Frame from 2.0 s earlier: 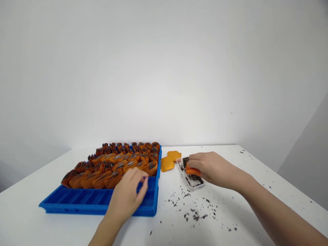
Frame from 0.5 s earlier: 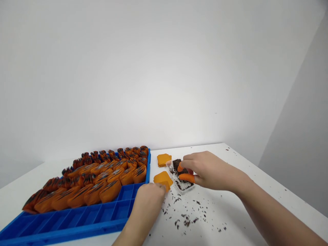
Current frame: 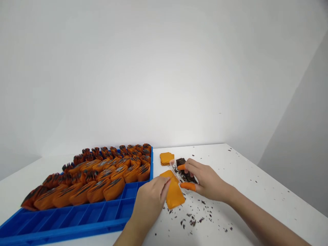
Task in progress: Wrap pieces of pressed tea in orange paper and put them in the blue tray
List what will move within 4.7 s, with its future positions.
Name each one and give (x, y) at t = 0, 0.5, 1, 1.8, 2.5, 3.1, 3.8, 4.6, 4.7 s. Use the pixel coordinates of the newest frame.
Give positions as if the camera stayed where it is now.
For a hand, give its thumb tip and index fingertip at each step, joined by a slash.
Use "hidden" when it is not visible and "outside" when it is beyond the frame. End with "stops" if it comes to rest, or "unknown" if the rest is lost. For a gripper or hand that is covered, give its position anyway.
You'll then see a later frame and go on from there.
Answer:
orange paper pouch: (170, 182) (175, 186) (176, 194) (175, 196) (175, 192) stops
piece of dark pressed tea: hidden hidden hidden hidden (188, 171) (179, 188) (176, 188) (177, 192) (178, 191)
left hand: (167, 182)/(169, 184) (173, 186)/(171, 185) (181, 195)/(186, 194) (184, 199)/(178, 196) (180, 192)/(176, 185) (178, 193)/(175, 184) (174, 193)/(175, 185) (180, 193)/(179, 186) (179, 193)/(178, 186)
right hand: (180, 184)/(179, 172) (179, 182)/(186, 184) (184, 198)/(187, 185) (191, 172)/(190, 168) (192, 166)/(192, 169) (194, 177)/(192, 187) (189, 184)/(188, 184) (185, 190)/(187, 189) (183, 197)/(185, 190)

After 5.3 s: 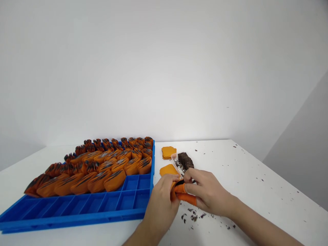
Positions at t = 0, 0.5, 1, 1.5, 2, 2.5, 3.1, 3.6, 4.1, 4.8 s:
orange paper pouch: (177, 189) (179, 192) (168, 192) (105, 183) (109, 184) (113, 182) hidden hidden hidden hidden
orange paper pouch: (179, 196) (179, 196) (179, 196) (179, 196) (179, 196) (179, 196) (179, 196) (179, 187) (175, 170) (176, 175)
left hand: (174, 192)/(182, 180) (185, 191)/(186, 187) (167, 190)/(171, 194) (115, 179)/(114, 182) (114, 180)/(111, 191) (115, 179)/(113, 189) (141, 181)/(142, 180) (176, 193)/(175, 186) (165, 172)/(168, 175) (176, 178)/(176, 168)
right hand: (181, 195)/(179, 190) (187, 184)/(190, 186) (185, 193)/(183, 182) (184, 194)/(183, 184) (184, 197)/(185, 189) (184, 197)/(187, 194) (185, 187)/(185, 186) (187, 178)/(187, 178) (187, 173)/(185, 167) (189, 176)/(197, 180)

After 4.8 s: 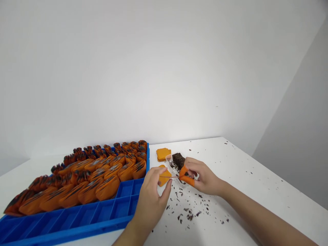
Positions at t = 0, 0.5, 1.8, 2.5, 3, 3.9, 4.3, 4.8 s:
orange paper pouch: (169, 177) (174, 191) (175, 197) (178, 197) (174, 198) (171, 195) (169, 193) (168, 192)
piece of dark pressed tea: hidden hidden hidden hidden hidden hidden (183, 169) (179, 184)
left hand: (171, 179)/(170, 170) (174, 192)/(179, 188) (173, 198)/(179, 198) (180, 198)/(188, 197) (180, 197)/(178, 208) (178, 196)/(173, 190) (177, 193)/(170, 186) (174, 193)/(170, 186)
right hand: (182, 176)/(190, 180) (181, 183)/(186, 188) (179, 199)/(182, 193) (192, 155)/(190, 159) (187, 162)/(187, 161) (187, 167)/(186, 164) (187, 161)/(189, 165) (188, 176)/(184, 177)

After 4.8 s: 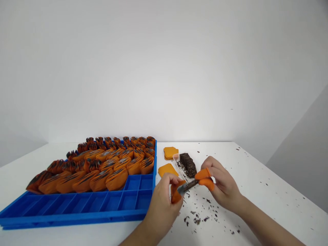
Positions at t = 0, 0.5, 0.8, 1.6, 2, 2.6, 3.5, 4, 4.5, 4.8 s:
orange paper pouch: (178, 191) (179, 191) (178, 192) (179, 190) (180, 190) (180, 188) (126, 184) (108, 181) (114, 181) (114, 181)
piece of dark pressed tea: (190, 184) (184, 188) (183, 191) (180, 189) (183, 188) hidden hidden hidden hidden hidden
left hand: (182, 193)/(178, 185) (181, 192)/(180, 185) (181, 194)/(179, 187) (177, 193)/(182, 185) (184, 192)/(185, 189) (187, 189)/(180, 195) (136, 180)/(135, 184) (115, 177)/(116, 179) (117, 179)/(118, 185) (114, 180)/(113, 182)
right hand: (202, 178)/(196, 178) (200, 177)/(196, 187) (193, 185)/(192, 187) (187, 192)/(184, 187) (189, 191)/(191, 187) (191, 185)/(194, 185) (192, 191)/(192, 185) (192, 192)/(192, 191) (191, 195)/(191, 194) (191, 195)/(191, 193)

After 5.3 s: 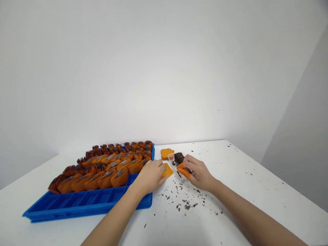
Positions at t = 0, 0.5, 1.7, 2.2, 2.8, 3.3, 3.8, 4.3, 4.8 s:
orange paper pouch: hidden hidden (173, 186) (169, 160) (166, 162) (165, 162) (160, 160) (159, 159) (165, 160)
stack of orange paper pouches: (166, 171) (163, 170) (170, 185) (164, 183) stops
clear plastic container of pressed tea: (179, 166) (179, 166) (179, 165) (183, 161) (182, 161) (182, 162) (182, 163) (191, 173) (187, 168)
left hand: (165, 176)/(163, 173) (163, 175)/(163, 179) (172, 186)/(174, 191) (166, 157)/(164, 162) (166, 162)/(159, 164) (163, 162)/(158, 163) (160, 158)/(155, 161) (159, 158)/(155, 160) (165, 159)/(157, 164)
right hand: (181, 168)/(186, 174) (182, 169)/(183, 171) (181, 171)/(183, 173) (181, 165)/(180, 159) (188, 153)/(188, 156) (190, 158)/(185, 154) (188, 160)/(183, 162) (200, 162)/(186, 165) (188, 157)/(185, 153)

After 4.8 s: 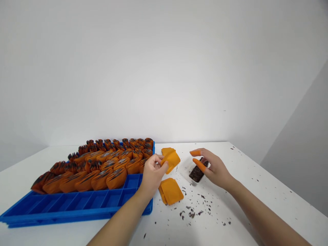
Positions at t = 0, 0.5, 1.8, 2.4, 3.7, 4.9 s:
orange paper pouch: (170, 161) (183, 169) (180, 179) (176, 171) (178, 178) (180, 177)
left hand: (170, 161)/(161, 165) (179, 173)/(173, 169) (183, 179)/(176, 186) (182, 173)/(180, 168) (186, 185)/(178, 173) (177, 178)/(182, 172)
right hand: (195, 159)/(192, 155) (190, 167)/(191, 170) (197, 170)/(197, 166) (196, 170)/(196, 170) (191, 172)/(195, 174) (191, 172)/(190, 179)

